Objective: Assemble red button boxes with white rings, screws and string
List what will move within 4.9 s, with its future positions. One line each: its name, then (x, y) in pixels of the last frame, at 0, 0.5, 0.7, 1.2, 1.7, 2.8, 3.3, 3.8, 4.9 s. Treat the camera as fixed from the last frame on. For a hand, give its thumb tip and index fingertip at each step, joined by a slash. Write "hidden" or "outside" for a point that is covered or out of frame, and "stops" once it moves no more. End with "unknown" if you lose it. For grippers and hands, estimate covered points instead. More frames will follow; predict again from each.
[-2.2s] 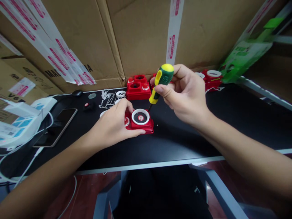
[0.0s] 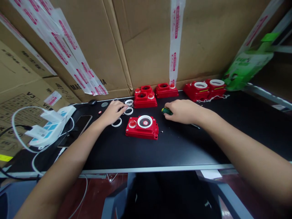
small metal screw: hidden hidden hidden hidden hidden hidden hidden (121, 100) (145, 122)
left hand: (127, 107)/(128, 109) (126, 105)/(129, 109) (127, 105)/(129, 109) (125, 106)/(127, 109) (127, 107)/(126, 106) (124, 103)/(121, 99) (124, 103)/(121, 99) (121, 101)/(118, 96) (141, 123)/(139, 116)
right hand: (165, 114)/(169, 113) (165, 116)/(169, 114) (165, 116)/(169, 114) (165, 116)/(169, 115) (165, 116)/(169, 114) (165, 117)/(168, 114) (164, 117)/(168, 114) (163, 111)/(167, 108) (148, 122)/(147, 121)

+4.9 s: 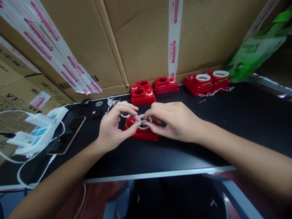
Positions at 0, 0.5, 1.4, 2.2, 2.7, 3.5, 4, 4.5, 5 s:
green and yellow screwdriver: (169, 110) (169, 110) (169, 110) (169, 110) (169, 110) (169, 90) (166, 95) (163, 100) (153, 100)
red button box with white ring: (141, 130) (142, 128) (138, 119) (138, 118) (138, 118) (138, 119) (138, 119) (138, 119) (140, 122)
small metal screw: (143, 122) (150, 113) (149, 118) (150, 117) (150, 119) (150, 119) (150, 119) (151, 120) (152, 124)
left hand: (139, 123)/(136, 116) (141, 137)/(143, 111) (140, 125)/(138, 109) (140, 125)/(139, 109) (140, 126)/(139, 110) (140, 126)/(140, 111) (140, 126)/(140, 110) (140, 127)/(139, 110) (141, 131)/(141, 114)
right hand: (147, 123)/(146, 121) (155, 112)/(150, 111) (153, 116)/(150, 115) (154, 116)/(151, 115) (163, 103)/(166, 104) (175, 74)/(170, 75) (171, 82)/(164, 79) (156, 108)/(151, 90) (153, 115)/(142, 97)

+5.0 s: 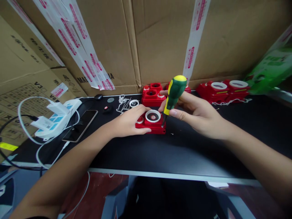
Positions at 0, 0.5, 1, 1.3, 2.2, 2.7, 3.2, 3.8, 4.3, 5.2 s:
green and yellow screwdriver: (171, 102) (177, 103) (173, 101) (170, 103) (170, 105) (169, 106) (166, 110) (166, 106) (170, 104) (178, 105)
right hand: (169, 116)/(159, 98) (165, 122)/(167, 110) (168, 115)/(161, 104) (167, 118)/(162, 107) (166, 122)/(166, 113) (166, 125)/(169, 117) (167, 128)/(166, 121) (166, 122)/(175, 114) (169, 116)/(166, 98) (170, 122)/(171, 104)

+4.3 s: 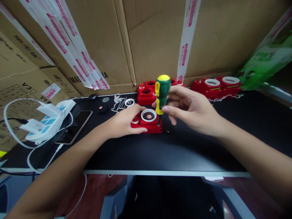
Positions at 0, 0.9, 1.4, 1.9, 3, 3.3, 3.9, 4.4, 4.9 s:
green and yellow screwdriver: (161, 101) (170, 102) (167, 101) (161, 107) (171, 102) (171, 103) (170, 102) (173, 107) (173, 105)
right hand: (162, 114)/(159, 96) (163, 120)/(164, 101) (163, 118)/(163, 101) (165, 113)/(154, 104) (160, 122)/(167, 102) (165, 116)/(161, 100) (172, 100)/(163, 89) (170, 109)/(179, 97) (175, 102)/(183, 95)

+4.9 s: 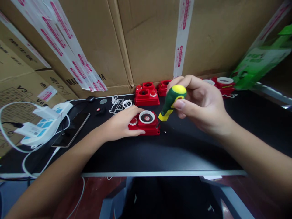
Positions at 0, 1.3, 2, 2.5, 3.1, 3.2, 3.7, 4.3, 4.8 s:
green and yellow screwdriver: (168, 106) (164, 107) (169, 109) (167, 107) (159, 97) (161, 90) (160, 93) (166, 91) (160, 93)
red button box with white ring: (144, 123) (147, 127) (147, 129) (143, 125) (145, 115) (145, 110) (142, 114) (146, 112) (147, 113)
small metal screw: (156, 128) (161, 131) (164, 134) hidden hidden hidden hidden hidden (159, 115)
left hand: (145, 133)/(147, 115) (148, 133)/(150, 114) (149, 102)/(150, 104) (149, 134)/(157, 115) (154, 122)/(152, 108) (154, 119)/(150, 105) (151, 122)/(151, 106) stops
right hand: (169, 103)/(178, 96) (167, 106)/(171, 86) (178, 100)/(159, 96) (199, 42)/(179, 97) (146, 60)/(166, 83) (154, 49)/(165, 77) (161, 48)/(162, 92) (176, 49)/(161, 81) (163, 77)/(153, 85)

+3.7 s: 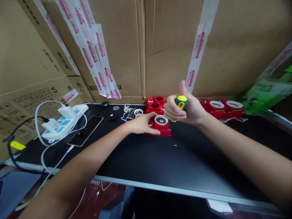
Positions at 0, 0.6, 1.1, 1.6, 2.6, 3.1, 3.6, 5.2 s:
green and yellow screwdriver: (177, 111) (182, 109) (177, 111) (174, 105) (175, 106) (177, 110) (176, 106) (216, 103)
right hand: (182, 77)/(179, 110) (195, 79)/(178, 100) (183, 99)/(170, 102) (169, 91)/(163, 95) (168, 101)/(163, 97) (175, 106)/(169, 100) (170, 102)/(167, 98) (194, 97)/(210, 108)

